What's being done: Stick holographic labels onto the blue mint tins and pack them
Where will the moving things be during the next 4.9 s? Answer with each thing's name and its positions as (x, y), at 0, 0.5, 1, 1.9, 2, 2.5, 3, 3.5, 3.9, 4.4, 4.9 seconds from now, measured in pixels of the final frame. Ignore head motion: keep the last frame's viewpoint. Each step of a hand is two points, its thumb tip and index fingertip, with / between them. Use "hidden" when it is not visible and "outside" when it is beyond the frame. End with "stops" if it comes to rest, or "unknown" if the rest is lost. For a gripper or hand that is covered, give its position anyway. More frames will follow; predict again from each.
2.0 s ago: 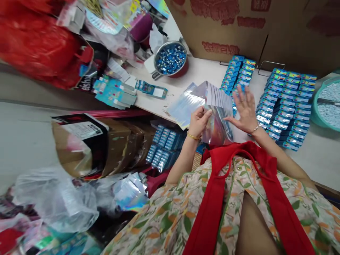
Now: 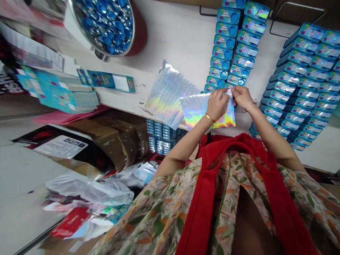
holographic label strip: (229, 93) (231, 88) (243, 74) (240, 73) stops
holographic label strip: hidden hidden hidden hidden hidden hidden (228, 112) (238, 82) (238, 83) (237, 81) (236, 80)
left hand: (229, 100)/(229, 101) (225, 80)/(221, 86) (238, 67)/(234, 71) (238, 68)/(230, 54) (234, 70)/(230, 59) (229, 93)/(230, 91) (229, 109)/(225, 110) (232, 77)/(230, 82) (235, 75)/(230, 80) (238, 77)/(233, 74) (226, 95)/(225, 95)
right hand: (227, 86)/(231, 95) (244, 84)/(234, 89) (250, 71)/(249, 81) (252, 76)/(251, 69) (248, 79)/(248, 72) (232, 89)/(231, 97) (229, 87)/(229, 91) (247, 83)/(242, 89) (247, 84)/(243, 90) (242, 90)/(243, 81) (229, 107)/(227, 100)

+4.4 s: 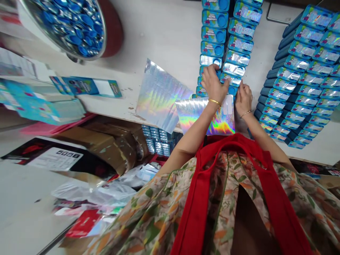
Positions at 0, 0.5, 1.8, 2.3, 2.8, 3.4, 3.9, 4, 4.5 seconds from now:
holographic label sheet: (206, 116) (205, 114) (204, 115) (204, 115) (204, 114) (203, 114) (202, 116) (200, 118) (194, 122)
holographic label strip: hidden hidden hidden hidden hidden hidden (212, 116) (213, 111) (226, 105)
left hand: (233, 75)/(228, 71) (220, 96)/(220, 95) (228, 86)/(225, 89) (230, 84)/(222, 79) (222, 84)/(222, 79) (213, 96)/(213, 96) (211, 114)/(209, 115) (209, 111)/(206, 111) (222, 101)/(218, 103)
right hand: (238, 90)/(239, 78) (225, 107)/(222, 100) (238, 93)/(236, 100) (238, 92)/(235, 93) (230, 105)/(228, 95) (218, 108)/(215, 103) (219, 108)/(216, 101) (224, 110)/(221, 100) (234, 104)/(233, 108)

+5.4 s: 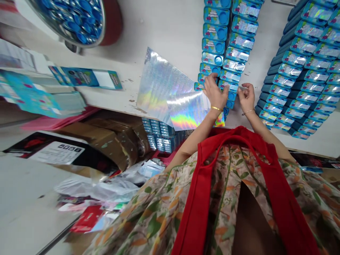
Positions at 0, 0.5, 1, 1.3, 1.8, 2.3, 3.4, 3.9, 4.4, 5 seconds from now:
holographic label sheet: (195, 110) (202, 108) (206, 109) (218, 71) (222, 50) (224, 43) (224, 43) (224, 43) (225, 49) (223, 43)
holographic label strip: hidden hidden hidden hidden (228, 28) (231, 82) (230, 95) (228, 92) stops
holographic label strip: hidden hidden hidden hidden hidden hidden hidden hidden (226, 32) (228, 74)
left hand: (233, 81)/(218, 76) (214, 80)/(213, 75) (212, 89)/(212, 89) (223, 41)/(225, 42) (235, 26)/(231, 29) (223, 75)/(218, 81) (229, 92)/(223, 90) (214, 59)/(212, 58) (225, 20)/(225, 28) (222, 67)/(216, 72)
right hand: (239, 87)/(237, 86) (226, 99)/(229, 94) (219, 87)/(217, 86) (234, 33)/(235, 43) (238, 9)/(239, 18) (249, 73)/(239, 73) (238, 95)/(237, 100) (248, 77)/(250, 73) (231, 34)/(230, 26) (249, 25)/(239, 27)

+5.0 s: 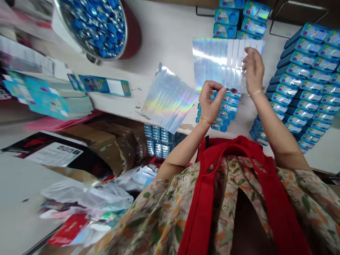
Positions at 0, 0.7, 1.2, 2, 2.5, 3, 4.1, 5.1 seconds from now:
holographic label strip: (231, 90) (232, 118) (230, 116) (228, 112) stops
holographic label strip: hidden hidden hidden hidden (225, 53) (223, 101) (223, 120) (224, 120)
left hand: (225, 87)/(220, 90) (227, 113)/(223, 116) (227, 113)/(223, 114) (224, 47)/(225, 41) (229, 45)/(224, 51) (216, 99)/(211, 102) (224, 117)/(212, 111) (224, 45)/(220, 51)
right hand: (250, 54)/(242, 54) (240, 116)/(239, 119) (236, 116)/(238, 120) (237, 65)/(235, 58) (231, 57)/(229, 53) (242, 86)/(234, 81) (230, 121)/(233, 124) (221, 53)/(221, 49)

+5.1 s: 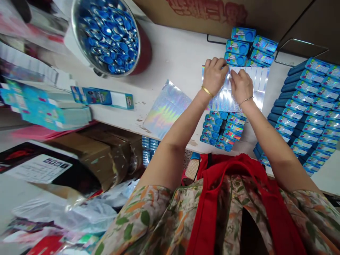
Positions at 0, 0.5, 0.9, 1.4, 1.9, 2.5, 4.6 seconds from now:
holographic label strip: (228, 74) (223, 116) (229, 148) (228, 144) (227, 142) hidden hidden
bunch of blue mint tins: (231, 135) (231, 135) (231, 135) (231, 135) (231, 135) (234, 133) (252, 144)
left hand: (232, 69)/(227, 73) (216, 115)/(212, 117) (225, 143)/(218, 144) (226, 141)/(220, 141) (225, 139)/(213, 132) (231, 138)/(235, 123) (210, 122)/(206, 125)
right hand: (230, 76)/(228, 71) (239, 87)/(232, 84) (235, 152)/(235, 152) (233, 147)/(233, 148) (228, 150)/(226, 142) (227, 133)/(231, 115) (235, 118)/(226, 111)

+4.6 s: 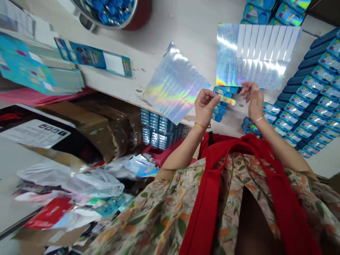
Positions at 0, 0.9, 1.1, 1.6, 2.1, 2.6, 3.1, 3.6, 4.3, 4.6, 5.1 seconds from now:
holographic label strip: (227, 101) (216, 117) stops
holographic label strip: hidden hidden hidden hidden (235, 42) (226, 77) (223, 111) (221, 113) (219, 113) (217, 111) (217, 111)
left hand: (220, 94)/(214, 98) (216, 112)/(210, 113) (215, 113)/(206, 104) (214, 88)/(210, 78) (234, 35)/(233, 40) (225, 79)/(219, 81) (222, 105)/(215, 107) (219, 107)/(214, 110) (218, 107)/(203, 95) (213, 73)/(211, 65) (230, 37)/(229, 42)
right hand: (248, 89)/(236, 85) (222, 117)/(224, 119) (220, 119)/(223, 119) (236, 97)/(235, 97) (247, 48)/(243, 37) (242, 43)/(242, 32) (228, 109)/(230, 113) (223, 111)/(229, 114) (224, 110)/(227, 110) (235, 98)/(235, 98) (236, 48)/(235, 41)

